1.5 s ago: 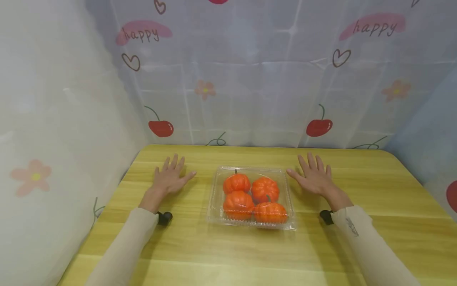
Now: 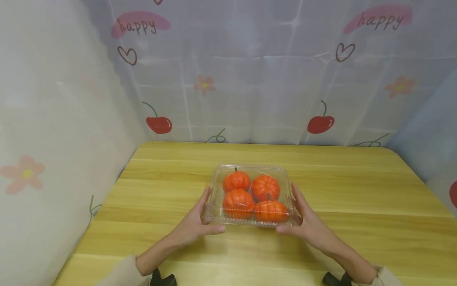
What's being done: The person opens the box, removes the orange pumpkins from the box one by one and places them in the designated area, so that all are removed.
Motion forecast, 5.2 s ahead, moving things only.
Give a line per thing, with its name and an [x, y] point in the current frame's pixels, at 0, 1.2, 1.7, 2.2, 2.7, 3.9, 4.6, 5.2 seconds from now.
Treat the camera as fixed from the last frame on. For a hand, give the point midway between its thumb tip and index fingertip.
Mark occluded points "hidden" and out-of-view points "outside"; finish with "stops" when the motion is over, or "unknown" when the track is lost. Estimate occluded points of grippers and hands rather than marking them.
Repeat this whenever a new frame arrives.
right hand: [286, 202] [286, 202] [286, 202] [286, 202] [287, 202] [286, 205] [281, 204] [272, 200]

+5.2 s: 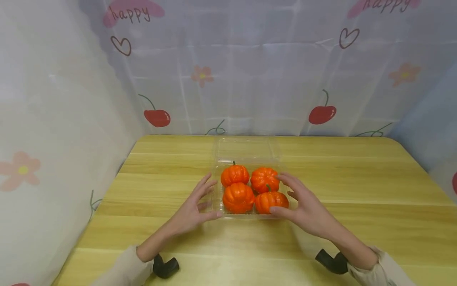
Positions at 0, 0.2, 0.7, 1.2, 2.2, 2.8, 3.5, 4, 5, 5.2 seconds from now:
small orange pumpkin: [272, 203] [272, 203] [271, 202] [271, 204] [271, 202] [270, 197] [273, 198] [281, 196] [297, 188] [301, 187]
right hand: [273, 192] [270, 191] [266, 196] [267, 202] [268, 199] [270, 197] [271, 200] [280, 198] [296, 194] [300, 192]

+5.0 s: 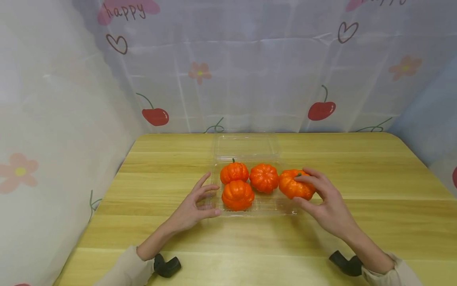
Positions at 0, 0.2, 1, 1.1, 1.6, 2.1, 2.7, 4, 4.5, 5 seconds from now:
small orange pumpkin: [297, 184] [301, 183] [313, 179] stops
right hand: [296, 190] [300, 189] [311, 184] [311, 183] [314, 179] [316, 179] [318, 178] [319, 177] [318, 182] [298, 189]

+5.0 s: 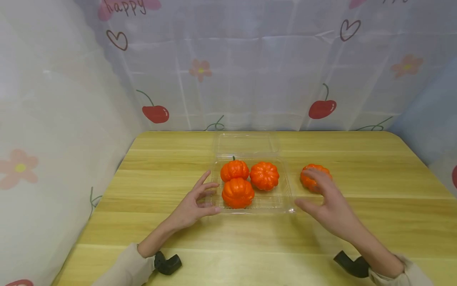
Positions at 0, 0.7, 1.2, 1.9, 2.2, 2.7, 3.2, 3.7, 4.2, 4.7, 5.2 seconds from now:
small orange pumpkin: [238, 193] [238, 193] [238, 193] [239, 195] [240, 195] [240, 195] [240, 194] [241, 193] [244, 188] [250, 188] [259, 185]
right hand: [298, 187] [255, 187] [242, 187] [237, 190] [239, 189] [238, 187] [240, 185] [244, 183] [249, 185] [253, 186] [262, 184]

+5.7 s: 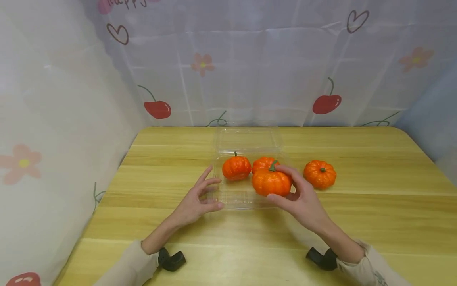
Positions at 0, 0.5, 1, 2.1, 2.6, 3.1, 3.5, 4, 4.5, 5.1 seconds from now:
small orange pumpkin: [271, 183] [283, 187] [289, 188] [327, 185] [338, 184] [351, 181] [356, 178] [357, 179] [354, 179] [353, 180]
right hand: [272, 182] [285, 181] [290, 184] [325, 180] [337, 181] [351, 176] [356, 175] stops

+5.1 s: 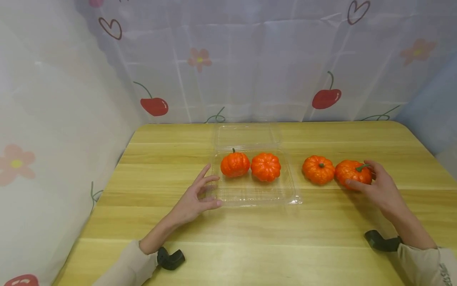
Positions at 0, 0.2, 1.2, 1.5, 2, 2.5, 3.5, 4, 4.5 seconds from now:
right hand: [357, 169] [358, 169] [331, 163] [298, 160] [265, 159] [259, 162] [259, 164] [260, 163] [261, 160]

